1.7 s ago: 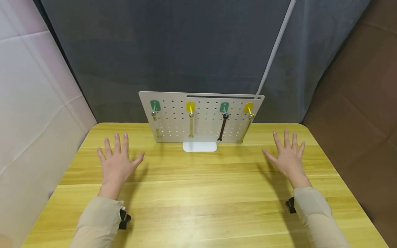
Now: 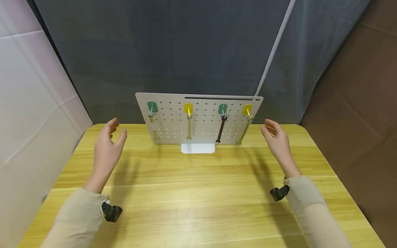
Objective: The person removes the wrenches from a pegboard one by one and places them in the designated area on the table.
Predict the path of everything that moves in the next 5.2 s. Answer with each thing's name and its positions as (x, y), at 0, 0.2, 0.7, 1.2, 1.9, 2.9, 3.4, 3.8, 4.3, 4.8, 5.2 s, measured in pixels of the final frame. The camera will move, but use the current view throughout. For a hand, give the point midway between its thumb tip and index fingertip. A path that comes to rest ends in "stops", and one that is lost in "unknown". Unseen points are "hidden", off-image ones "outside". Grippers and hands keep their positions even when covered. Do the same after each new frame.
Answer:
large silver wrench: (245, 130) (245, 130) (245, 130) (245, 131) (247, 137) (248, 142) (248, 141) (250, 138) (258, 141) (262, 147) (263, 153)
left hand: (114, 123) (115, 113) (121, 102) (124, 98) (132, 96) stops
right hand: (254, 123) (249, 121) (241, 124) (235, 129) (238, 133) (239, 136) (239, 134) (242, 132) (249, 135) (254, 140) (253, 145)

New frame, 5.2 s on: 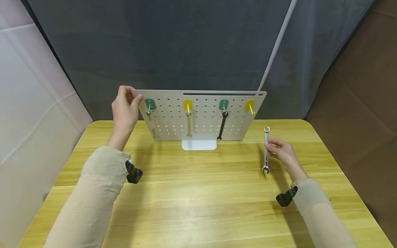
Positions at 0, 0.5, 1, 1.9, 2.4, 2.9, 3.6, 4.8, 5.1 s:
large silver wrench: (266, 150) (264, 157) (264, 160) stops
purple wrench: (222, 126) (222, 126) (222, 126) (222, 126) (222, 126) (222, 126) (222, 126) (222, 131) (223, 134)
right hand: (256, 142) (255, 148) (255, 153) (254, 156) (255, 156) (255, 150) (225, 131) (214, 131) (214, 132)

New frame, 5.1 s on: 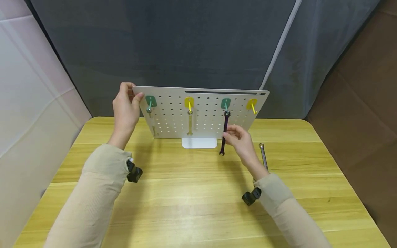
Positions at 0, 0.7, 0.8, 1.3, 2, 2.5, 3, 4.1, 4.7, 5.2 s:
purple wrench: (225, 133) (227, 136) (228, 137) (228, 136) (232, 134) (243, 138) (255, 143) (269, 155) (270, 160) (271, 161)
right hand: (216, 131) (218, 132) (219, 132) (219, 131) (223, 131) (234, 135) (245, 139) (259, 151) (261, 157) (261, 158)

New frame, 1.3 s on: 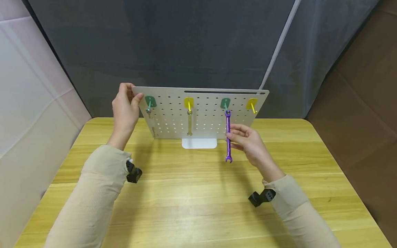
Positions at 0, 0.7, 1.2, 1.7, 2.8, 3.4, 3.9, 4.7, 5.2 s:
purple wrench: (228, 136) (232, 134) (243, 138) (255, 143) (269, 155) (271, 160) stops
right hand: (219, 131) (223, 131) (233, 135) (245, 139) (259, 151) (261, 157) (261, 157) (262, 157) (244, 140)

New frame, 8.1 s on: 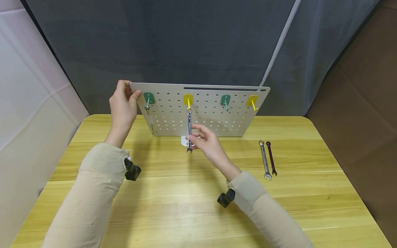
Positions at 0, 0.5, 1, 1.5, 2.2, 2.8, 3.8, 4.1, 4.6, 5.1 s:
small silver wrench: (189, 131) (191, 131) (191, 130) (190, 129) (191, 129) (202, 134) (229, 146) (243, 146) (269, 152) (279, 157)
right hand: (181, 132) (182, 132) (183, 131) (182, 131) (183, 130) (193, 136) (221, 147) (235, 147) (256, 151) (269, 156)

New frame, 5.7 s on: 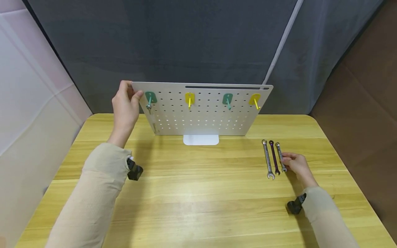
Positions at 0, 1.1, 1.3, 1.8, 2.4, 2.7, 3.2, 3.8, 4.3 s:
right hand: (272, 156) (271, 158) (271, 158) (271, 158) (269, 148) (251, 137) (217, 134) (184, 130) (163, 125)

